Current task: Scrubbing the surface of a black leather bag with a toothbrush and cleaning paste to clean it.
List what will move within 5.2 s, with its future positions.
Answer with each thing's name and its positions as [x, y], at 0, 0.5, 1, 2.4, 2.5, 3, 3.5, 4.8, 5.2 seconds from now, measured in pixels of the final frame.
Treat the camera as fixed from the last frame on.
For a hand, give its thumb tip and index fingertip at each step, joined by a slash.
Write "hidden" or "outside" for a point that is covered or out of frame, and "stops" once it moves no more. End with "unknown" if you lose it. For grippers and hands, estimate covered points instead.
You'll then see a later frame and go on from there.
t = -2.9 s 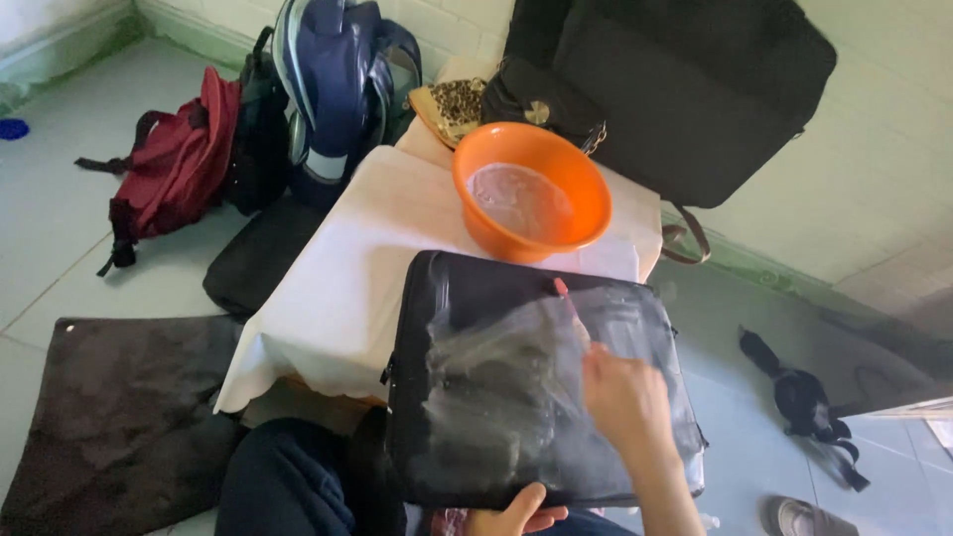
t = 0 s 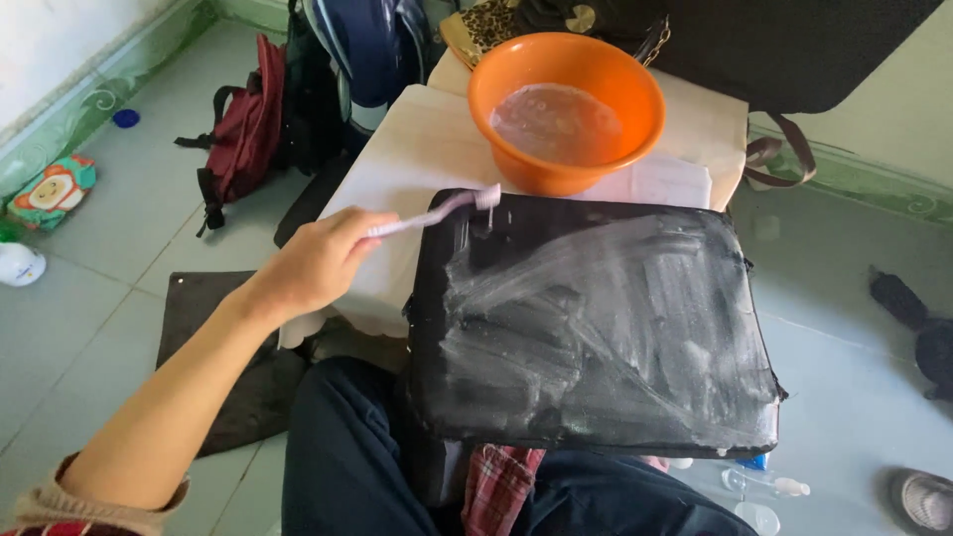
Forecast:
black leather bag: [593, 325] [593, 325] [593, 325] [580, 294] [578, 296] [600, 301] [591, 304] [597, 309] [598, 301]
pink and white toothbrush: [426, 219] [450, 237] [598, 390] [484, 261] [541, 253] [507, 306] [626, 263] [584, 256] [572, 247]
left hand: [372, 251]/[395, 231] [403, 310]/[415, 286] outside/[533, 529] [451, 396]/[474, 367] [448, 394]/[470, 364] [455, 397]/[475, 369] [453, 401]/[474, 369] [457, 407]/[480, 382] [458, 402]/[482, 378]

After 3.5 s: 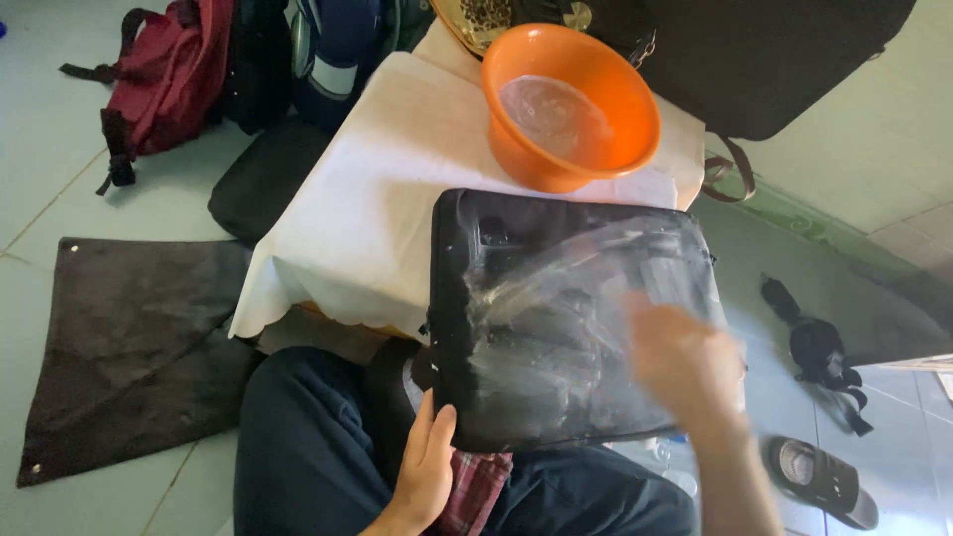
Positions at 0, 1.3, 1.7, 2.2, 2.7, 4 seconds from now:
pink and white toothbrush: [628, 290] [588, 278] [576, 267] [617, 242] [503, 280] [569, 249]
right hand: [641, 327]/[641, 327] [615, 312]/[619, 297] [596, 309]/[594, 297] [630, 287]/[635, 281] [551, 315]/[551, 299] [591, 282]/[584, 267]

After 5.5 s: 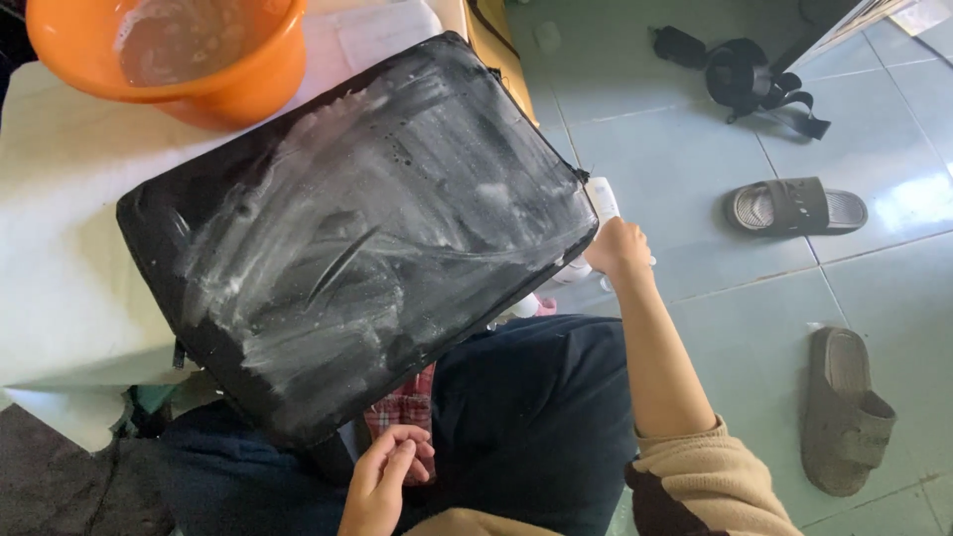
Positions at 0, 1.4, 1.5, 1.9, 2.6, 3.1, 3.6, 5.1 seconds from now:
pink and white toothbrush: hidden [654, 297] [667, 306] [669, 261] [283, 195] [291, 190] [263, 181] [391, 372]
left hand: [408, 445]/[428, 441] [428, 442]/[442, 437] [427, 440]/[440, 433] [398, 429]/[410, 424] [392, 423]/[407, 420] [390, 425]/[403, 422] [387, 427]/[401, 424] [353, 456]/[366, 402]
right hand: [599, 249]/[608, 243] [680, 326]/[686, 317] [694, 340]/[699, 335] [684, 315]/[695, 303] [348, 203]/[330, 191] [359, 207]/[319, 178] [313, 192]/[296, 169] [426, 402]/[400, 391]

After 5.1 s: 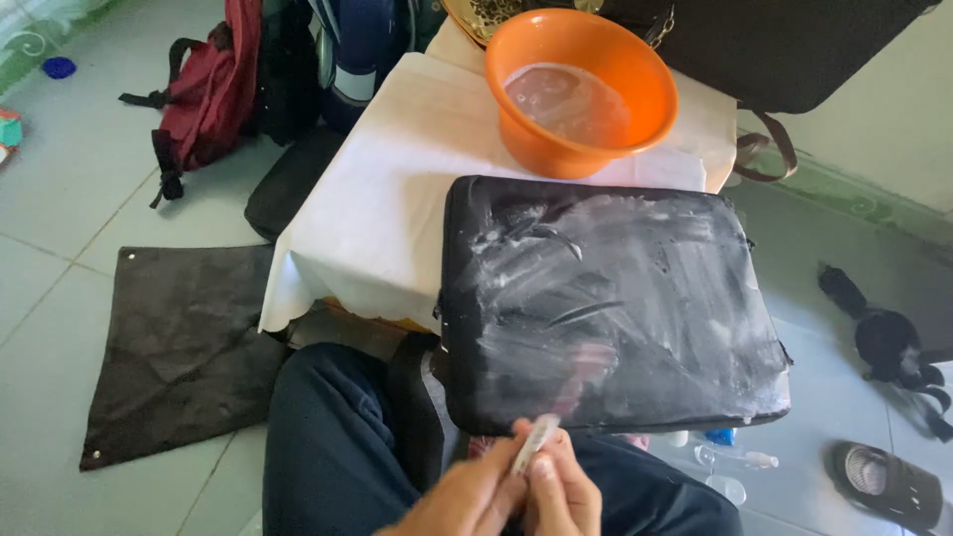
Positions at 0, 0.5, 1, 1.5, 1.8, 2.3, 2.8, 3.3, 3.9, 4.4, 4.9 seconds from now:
black leather bag: [608, 305] [598, 324] [612, 322] [621, 310] [615, 314] [619, 313] [618, 315] [623, 318] [622, 308] [621, 304] [615, 300]
pink and white toothbrush: [548, 421] [513, 265] [455, 256] [441, 277] [451, 329] [455, 349] [454, 353] [428, 291] [463, 374] [469, 373] [479, 420]
left hand: [521, 471]/[535, 434] [492, 289]/[483, 288] [428, 289]/[446, 267] [397, 296]/[412, 286] [402, 315]/[413, 313] [411, 330]/[427, 325] [394, 345]/[419, 325] [400, 325]/[424, 313] [405, 374]/[442, 355] [428, 413]/[453, 387] [430, 418]/[451, 389]
right hand: [548, 466]/[523, 444] [628, 446]/[610, 423] [659, 432]/[653, 421] [686, 411]/[671, 398] [677, 411]/[662, 402] [682, 414]/[666, 398] [686, 415]/[668, 392] [699, 415]/[676, 396] [699, 390]/[682, 382] [687, 404]/[669, 385] [682, 407]/[662, 384]

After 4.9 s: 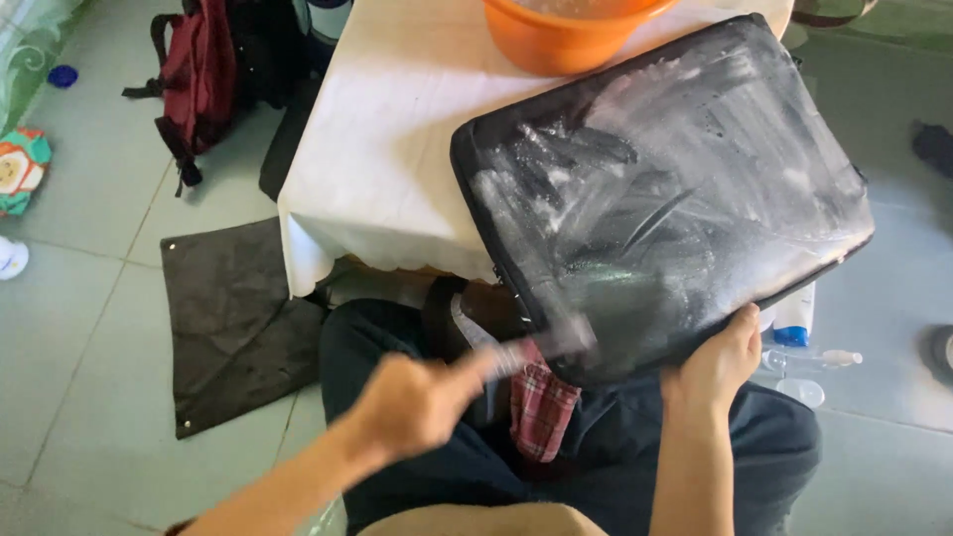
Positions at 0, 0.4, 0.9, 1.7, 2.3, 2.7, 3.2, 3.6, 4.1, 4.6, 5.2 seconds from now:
black leather bag: [663, 199] [670, 196] [666, 191] [662, 187] [657, 209] [658, 208] [652, 220] [672, 220] [672, 218] [593, 248] [509, 273]
pink and white toothbrush: [515, 354] [484, 328] [503, 369] [538, 380] [481, 264] [506, 229] [476, 172] [495, 240] [512, 147] [500, 160] [511, 168]
left hand: [463, 359]/[480, 327] [449, 359]/[475, 330] [451, 381]/[482, 353] [482, 398]/[500, 362] [422, 280]/[441, 252] [442, 234]/[473, 189] [460, 219]/[489, 196] [442, 256]/[472, 232] [456, 189]/[480, 145] [474, 216]/[470, 189] [478, 215]/[468, 179]
right hand: [755, 312]/[729, 288] [757, 297]/[740, 285] [757, 292]/[736, 281] [749, 303]/[721, 282] [749, 313]/[721, 290] [746, 311]/[717, 285] [739, 322]/[713, 297] [813, 273]/[793, 266] [776, 303]/[754, 299] [586, 390]/[617, 364] [422, 378]/[409, 395]

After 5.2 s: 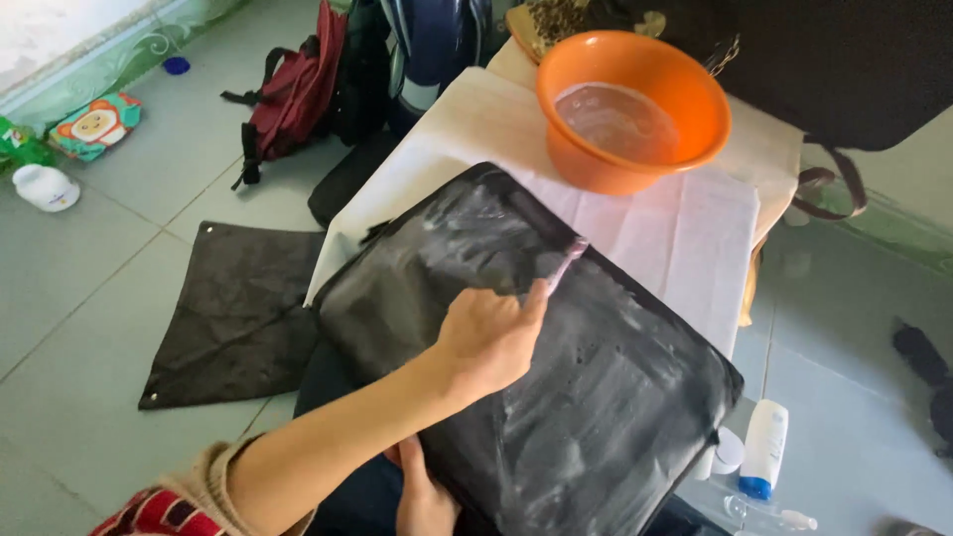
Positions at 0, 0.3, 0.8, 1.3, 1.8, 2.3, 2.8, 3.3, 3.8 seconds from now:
black leather bag: [521, 362] [514, 352] [507, 349] [500, 346] [534, 362] [542, 366] [537, 355] [547, 373] [549, 378]
pink and white toothbrush: [557, 274] [582, 304] [604, 333] [576, 294] [514, 232] [493, 255] [524, 340] [526, 255] [491, 210]
left hand: [517, 305]/[517, 272] [538, 345]/[551, 315] [562, 386]/[578, 343] [554, 333]/[554, 295] [486, 261]/[477, 257] [455, 281]/[460, 265] [475, 375]/[511, 337] [482, 288]/[520, 246] [452, 234]/[486, 205]

